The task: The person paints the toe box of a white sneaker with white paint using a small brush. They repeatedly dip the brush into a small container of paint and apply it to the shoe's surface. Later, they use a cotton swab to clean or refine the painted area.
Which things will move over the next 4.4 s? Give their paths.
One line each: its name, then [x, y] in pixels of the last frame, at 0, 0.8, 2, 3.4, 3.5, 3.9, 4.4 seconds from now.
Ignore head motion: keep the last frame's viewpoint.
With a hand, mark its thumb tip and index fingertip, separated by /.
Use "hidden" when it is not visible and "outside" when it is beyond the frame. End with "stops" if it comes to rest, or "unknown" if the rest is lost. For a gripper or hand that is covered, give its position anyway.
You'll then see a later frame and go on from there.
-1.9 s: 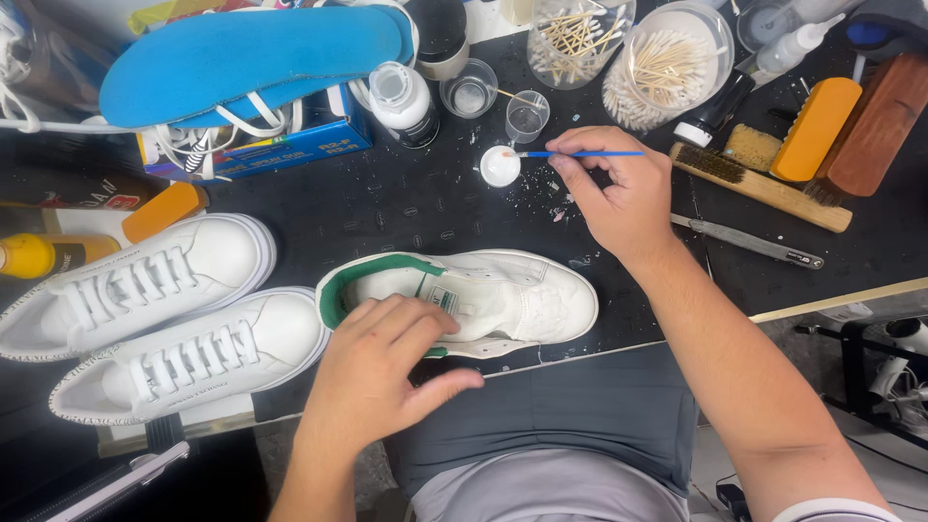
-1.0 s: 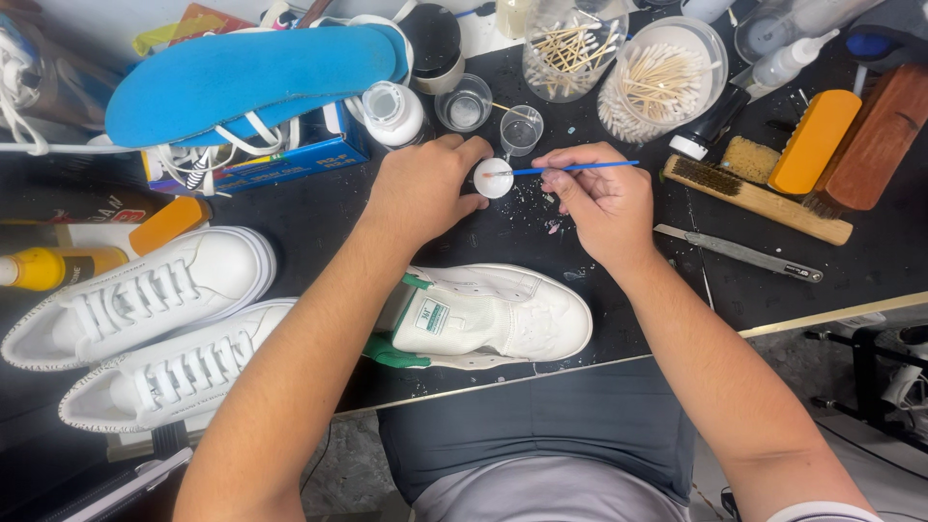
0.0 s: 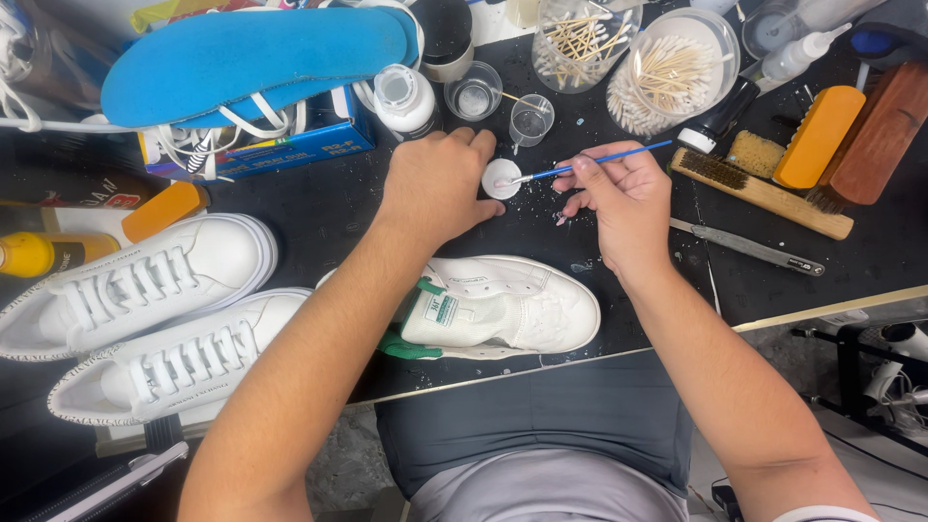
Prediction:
blue paintbrush: [583, 164] [659, 296] [661, 284] [558, 182] [562, 181] [577, 167] [592, 168]
left hand: [492, 215]/[475, 162] [489, 295]/[477, 279] [486, 267]/[472, 253] [486, 216]/[497, 170] [485, 214]/[492, 172] [488, 217]/[489, 168] [490, 221]/[493, 158]
right hand: [578, 154]/[581, 150] [663, 301]/[669, 286] [664, 291]/[672, 275] [545, 191]/[552, 178] [549, 187]/[558, 178] [561, 166]/[570, 159] [596, 164]/[597, 160]

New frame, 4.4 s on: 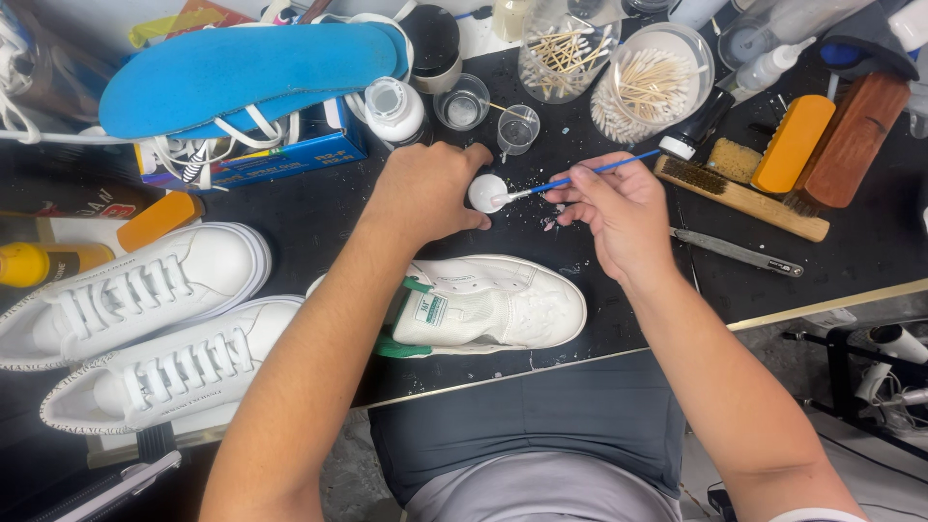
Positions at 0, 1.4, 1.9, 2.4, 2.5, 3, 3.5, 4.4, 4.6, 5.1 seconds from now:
blue paintbrush: [577, 175] [639, 272] [642, 265] [654, 268] [658, 276] [644, 294] [637, 297] [512, 195] [503, 200] [508, 176]
left hand: [480, 228]/[481, 167] [446, 298]/[432, 309] [466, 308]/[451, 276] [463, 302]/[452, 277] [465, 301]/[453, 276] [464, 298]/[453, 275] [464, 298]/[453, 276] [454, 225]/[476, 165] [459, 232]/[479, 178] [467, 224]/[474, 180]
right hand: [581, 171]/[582, 167] [643, 278]/[648, 262] [644, 267]/[650, 251] [657, 275]/[666, 261] [662, 282]/[669, 267] [644, 300]/[653, 288] [636, 304]/[641, 291] [499, 206]/[500, 194] [494, 206]/[489, 194] [500, 187]/[510, 169]

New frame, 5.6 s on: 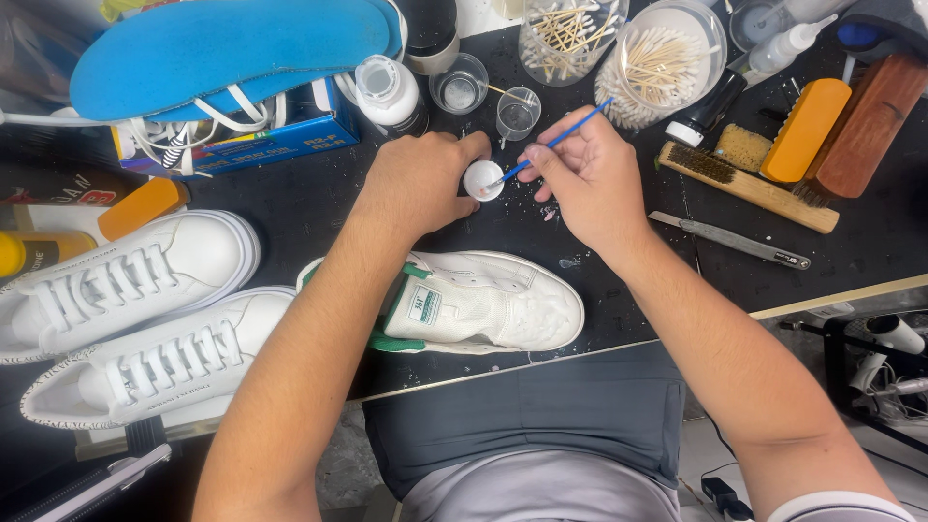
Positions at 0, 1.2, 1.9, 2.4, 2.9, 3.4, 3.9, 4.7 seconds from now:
white sneaker with green collar: [447, 302] [440, 282] [431, 274] [431, 274] [432, 273] [432, 272] [433, 274] [443, 296]
blue paintbrush: [547, 146] [666, 246] [675, 253] [687, 239] [686, 258] [695, 243] [692, 234] [563, 162]
left hand: [469, 209]/[479, 157] [444, 178]/[425, 195] [408, 146]/[391, 188] [408, 146]/[392, 191] [409, 145]/[390, 192] [409, 145]/[393, 192] [414, 146]/[395, 191] [452, 196]/[487, 157]
right hand: [535, 147]/[545, 139] [675, 250]/[687, 226] [661, 274]/[686, 236] [671, 255]/[699, 218] [664, 281]/[693, 243] [671, 265]/[705, 228] [672, 253]/[706, 214] [545, 156]/[560, 147]

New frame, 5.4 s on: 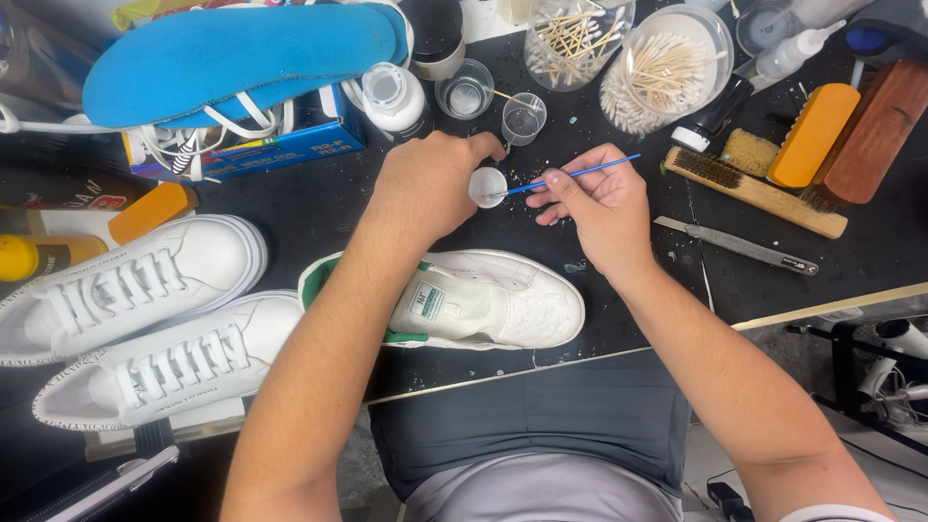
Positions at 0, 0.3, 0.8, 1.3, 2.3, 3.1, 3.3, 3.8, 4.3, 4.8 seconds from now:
blue paintbrush: [563, 177] [582, 174] [681, 230] [676, 268] [669, 270] [682, 279] [686, 280] stops
left hand: [472, 198]/[496, 153] [475, 215]/[464, 176] [431, 281]/[437, 231] [420, 280]/[421, 270] [425, 278]/[420, 270] [417, 273]/[417, 266] stops
right hand: [549, 167]/[563, 164] [581, 157]/[591, 157] [699, 227]/[707, 222] [677, 268]/[696, 254] [662, 271]/[683, 259] [676, 279]/[701, 269] [680, 281]/[705, 273] [677, 287]/[703, 278] stops

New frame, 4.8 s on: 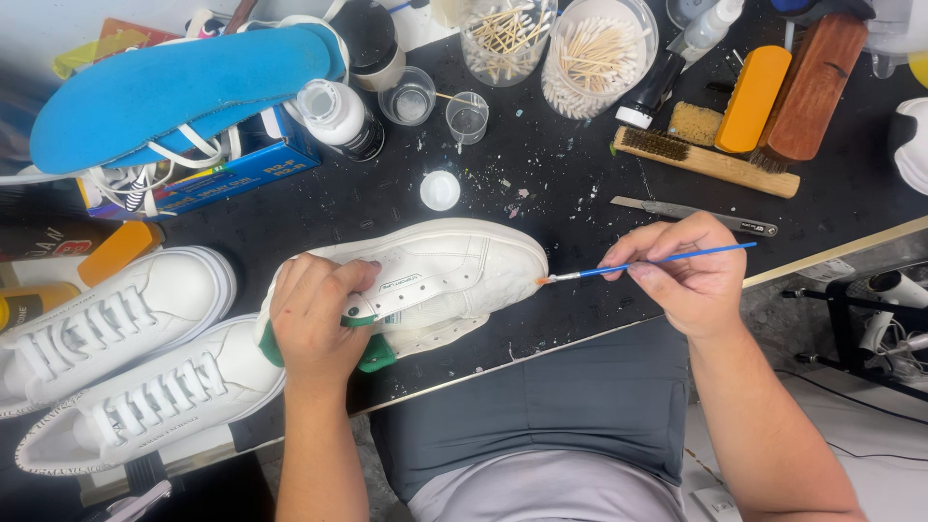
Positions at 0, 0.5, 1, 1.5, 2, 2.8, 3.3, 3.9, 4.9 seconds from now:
white sneaker with green collar: [406, 287] [405, 331] [406, 314] [406, 314] [406, 314] [402, 322] [398, 307] [397, 276] [398, 282]
blue paintbrush: [647, 262] [544, 165] [489, 158] [493, 156] [486, 168] [557, 170] [614, 195] [606, 214] [627, 231]
left hand: [373, 279]/[370, 269] [358, 312]/[366, 279] [393, 229]/[407, 172] [420, 222]/[440, 172] [424, 228]/[429, 177] [354, 314]/[392, 256] [368, 293]/[366, 224] [393, 311]/[360, 289] [401, 320]/[365, 297]
right hand: [638, 264]/[659, 254] [534, 165]/[550, 154] [474, 150]/[484, 143] [477, 148]/[487, 139] [467, 172]/[484, 162] [562, 149]/[567, 150] [634, 177]/[632, 178] [613, 207]/[629, 197] [622, 229]/[643, 218]

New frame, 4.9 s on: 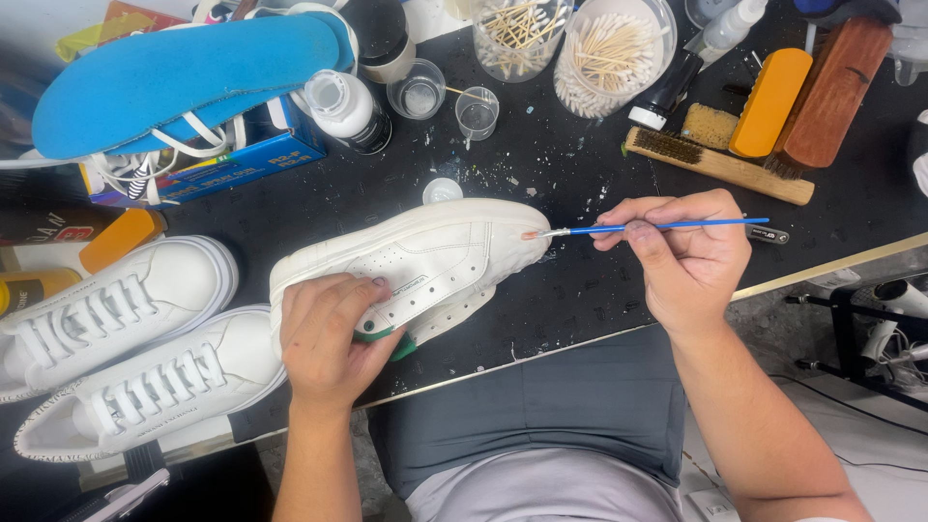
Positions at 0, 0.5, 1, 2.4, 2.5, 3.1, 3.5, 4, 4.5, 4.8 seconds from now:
white sneaker with green collar: [409, 274] [409, 273] [409, 273] [410, 257] [408, 259] [425, 251] [424, 250] [421, 259] [422, 264] [422, 281]
blue paintbrush: [645, 226] [641, 228] [648, 233] [654, 232] [654, 231] [649, 222] [647, 211] [609, 250] [607, 251] [596, 183]
left hand: [415, 311]/[380, 286] [411, 309]/[379, 286] [412, 308]/[379, 284] [390, 293]/[376, 261] [381, 272]/[371, 237] [401, 216]/[383, 176] [401, 218]/[381, 178] [402, 220]/[377, 177] [405, 229]/[377, 186] [409, 259]/[395, 213]
right hand: [640, 224]/[661, 213] [635, 222]/[655, 214] [641, 230]/[664, 222] [649, 224]/[672, 219] [655, 224]/[676, 217] [656, 223]/[673, 175] [648, 213]/[669, 163] [598, 253]/[623, 226] [605, 254]/[631, 230] [589, 170]/[618, 161]

